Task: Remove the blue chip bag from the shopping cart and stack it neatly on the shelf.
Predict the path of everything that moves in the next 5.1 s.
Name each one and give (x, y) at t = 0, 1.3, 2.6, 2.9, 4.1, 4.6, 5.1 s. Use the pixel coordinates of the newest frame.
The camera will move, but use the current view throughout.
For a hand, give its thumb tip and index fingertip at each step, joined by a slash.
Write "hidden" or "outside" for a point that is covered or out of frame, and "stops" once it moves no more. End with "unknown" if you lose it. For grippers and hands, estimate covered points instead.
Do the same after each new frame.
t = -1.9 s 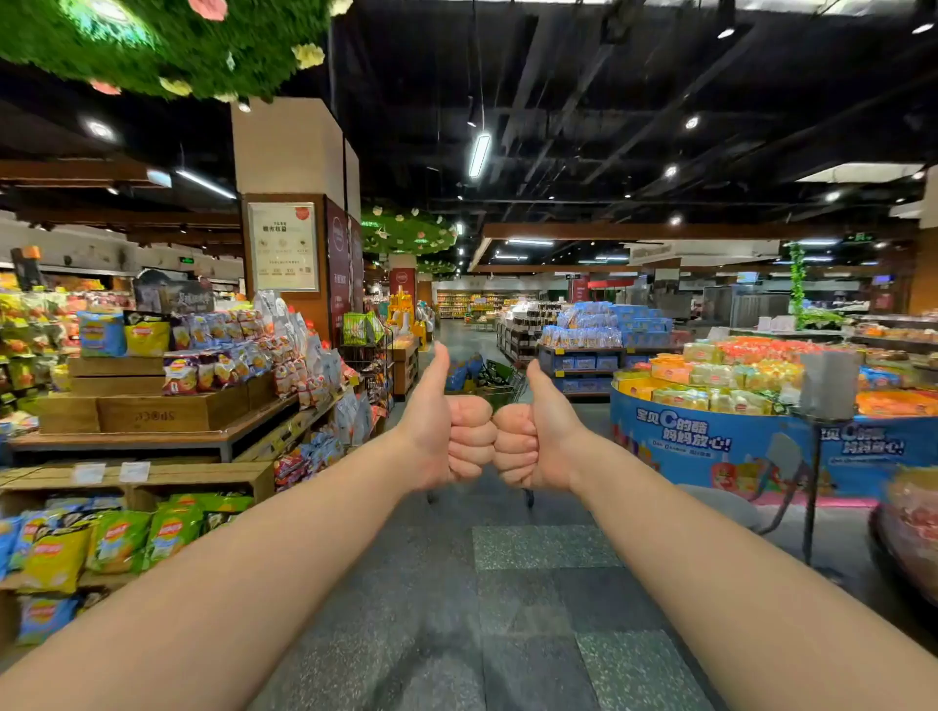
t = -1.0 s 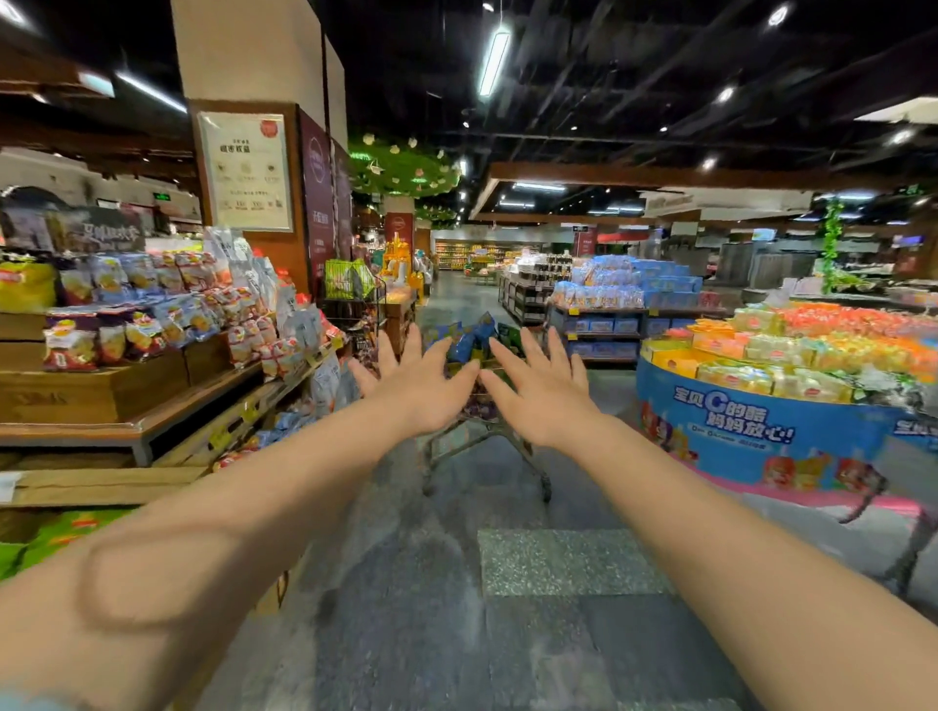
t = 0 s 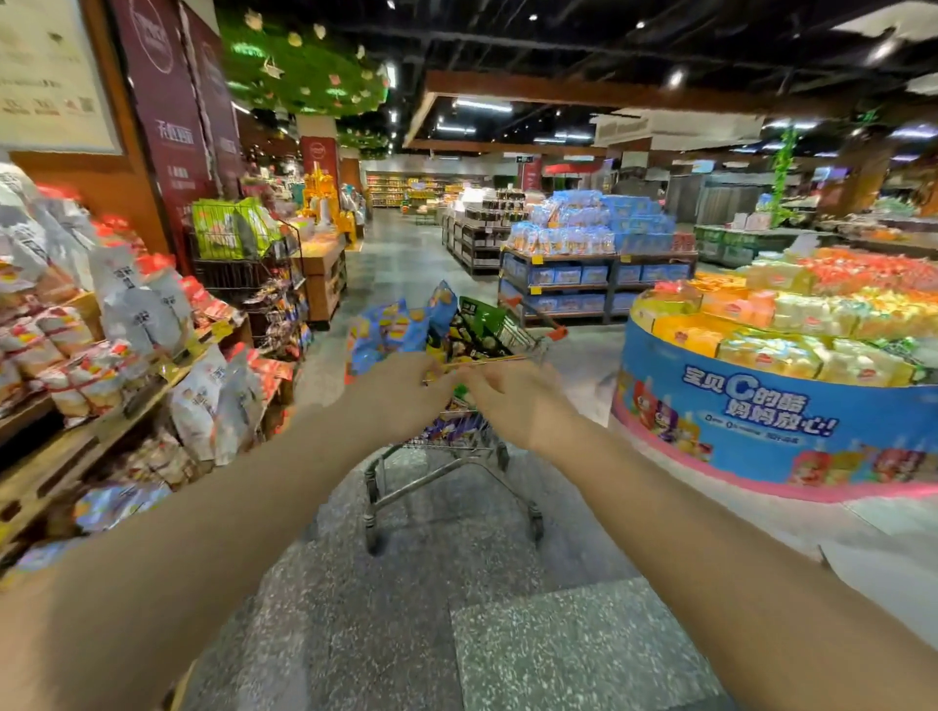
blue Lay's chip bag: hidden (363, 348) (363, 348) (363, 348) (365, 344) (374, 322) (382, 324)
left hand: (461, 367)/(449, 383) (416, 318)/(405, 300) (350, 331)/(353, 306) (348, 342)/(355, 311) (348, 357)/(368, 330) (362, 331)/(377, 306) (372, 335)/(384, 308)
right hand: (459, 362)/(484, 411) (422, 309)/(427, 298) (357, 300)/(365, 290) (358, 314)/(371, 302) (357, 357)/(375, 336) (369, 331)/(385, 315) (380, 331)/(395, 312)

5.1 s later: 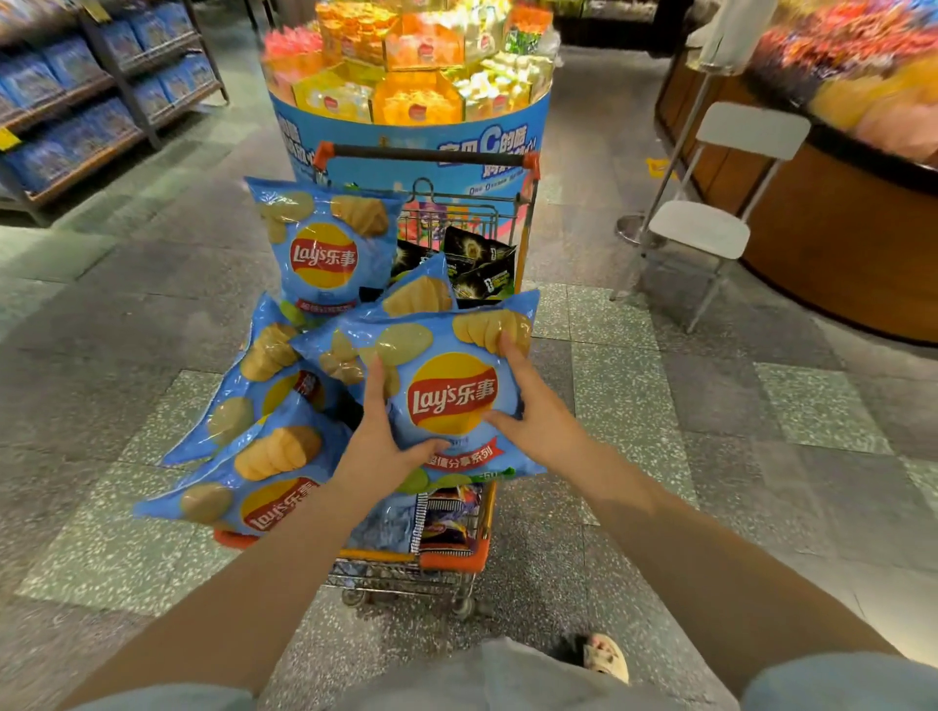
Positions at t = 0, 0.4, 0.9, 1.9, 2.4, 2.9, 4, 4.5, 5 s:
blue Lay's chip bag: (446, 393) (458, 410) (470, 407) outside outside hidden hidden hidden hidden
left hand: (437, 439)/(376, 358) (457, 453)/(390, 378) (456, 493)/(424, 416) outside outside unknown
right hand: (480, 407)/(502, 332) (486, 462)/(516, 384) (500, 486)/(531, 397) outside outside unknown

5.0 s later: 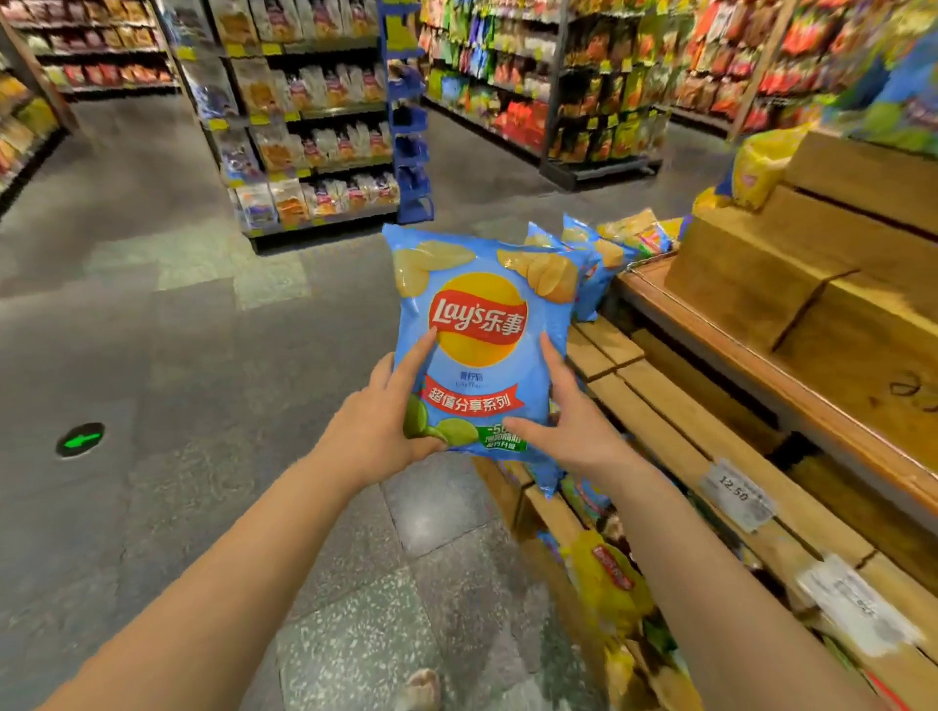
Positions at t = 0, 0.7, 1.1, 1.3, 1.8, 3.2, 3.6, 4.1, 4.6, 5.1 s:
blue Lay's chip bag: (478, 339) (650, 228) (757, 151) (786, 140) (801, 178) (791, 205) (791, 205) (791, 205) (791, 205) hidden
left hand: (450, 435)/(428, 327) (588, 256)/(612, 173) (673, 179)/(707, 98) (698, 168)/(733, 87) (729, 183)/(746, 112) (744, 151)/(775, 124) (734, 136)/(764, 117) (774, 192)/(827, 179) outside unknown
right hand: (505, 418)/(538, 331) (627, 256)/(692, 212) (718, 180)/(787, 130) (731, 172)/(802, 116) (752, 203)/(796, 136) (755, 156)/(799, 160) (740, 132)/(782, 135) (784, 187)/(851, 204) outside unknown

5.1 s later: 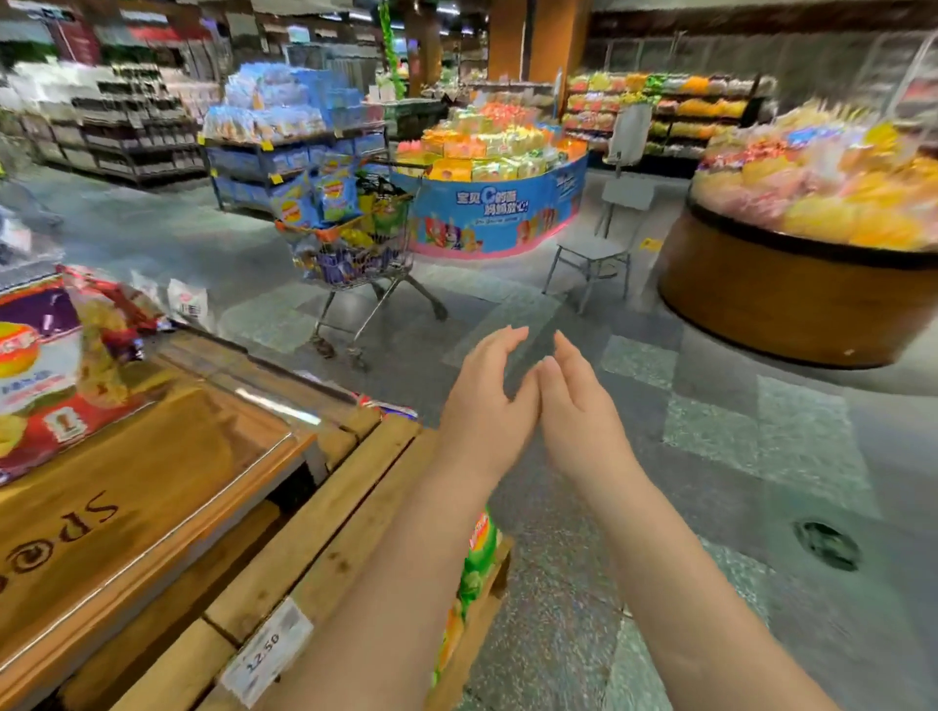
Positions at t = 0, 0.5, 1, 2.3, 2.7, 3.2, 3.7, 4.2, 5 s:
blue Lay's chip bag: (334, 195) (334, 195) (334, 195) (334, 195) (334, 195) (341, 196) (334, 218) (344, 224) (349, 213)
left hand: (537, 364)/(530, 323) (642, 286)/(640, 265) (613, 233)/(613, 219) (446, 161)/(437, 156) (387, 160)/(375, 154) (360, 178)/(342, 166) (343, 203)/(329, 188) (342, 220)/(326, 194) (340, 208)/(326, 184)
right hand: (547, 358)/(555, 323) (649, 278)/(644, 264) (618, 226)/(611, 216) (451, 161)/(444, 156) (395, 162)/(390, 153) (362, 175)/(359, 165) (350, 193)/(348, 177) (355, 208)/(346, 190) (347, 201)/(351, 178)

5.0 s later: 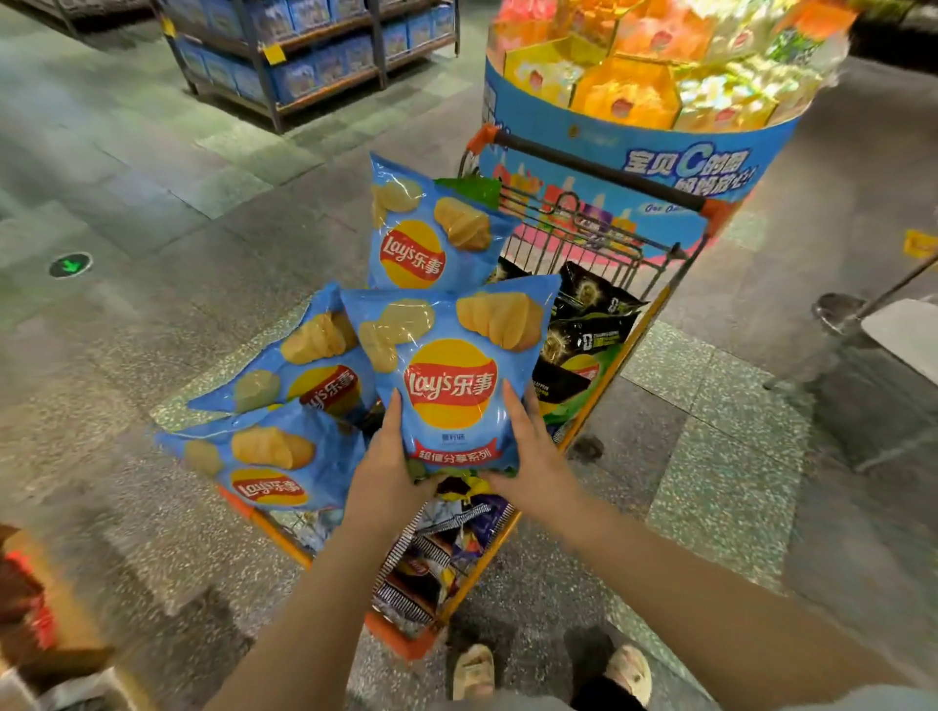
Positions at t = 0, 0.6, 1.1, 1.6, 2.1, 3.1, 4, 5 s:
blue Lay's chip bag: (451, 381) (815, 333) outside hidden hidden hidden hidden hidden
left hand: (445, 469)/(393, 384) (757, 474)/(817, 329) outside unknown
right hand: (478, 467)/(504, 379) (823, 495)/outside outside unknown

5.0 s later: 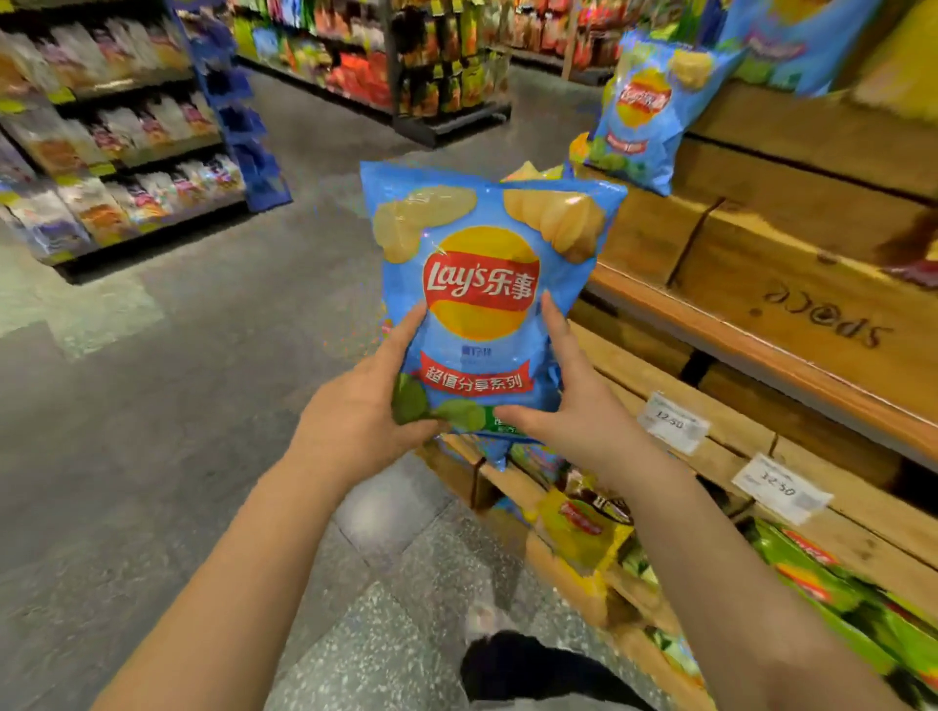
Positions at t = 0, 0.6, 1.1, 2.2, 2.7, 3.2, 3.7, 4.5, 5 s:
blue Lay's chip bag: (481, 298) (558, 147) (604, 163) (591, 209) (581, 187) (581, 187) (581, 187) hidden hidden
left hand: (449, 421)/(420, 302) (517, 216)/(521, 132) (557, 208)/(567, 138) (547, 235)/(569, 186) (559, 195)/(570, 156) (573, 170)/(593, 157) (607, 275)/(642, 261) outside unknown
right hand: (492, 402)/(547, 289) (546, 215)/(597, 141) (578, 220)/(632, 166) (583, 247)/(611, 209) (585, 202)/(618, 179) (586, 166)/(601, 158) (606, 267)/(639, 254) outside unknown

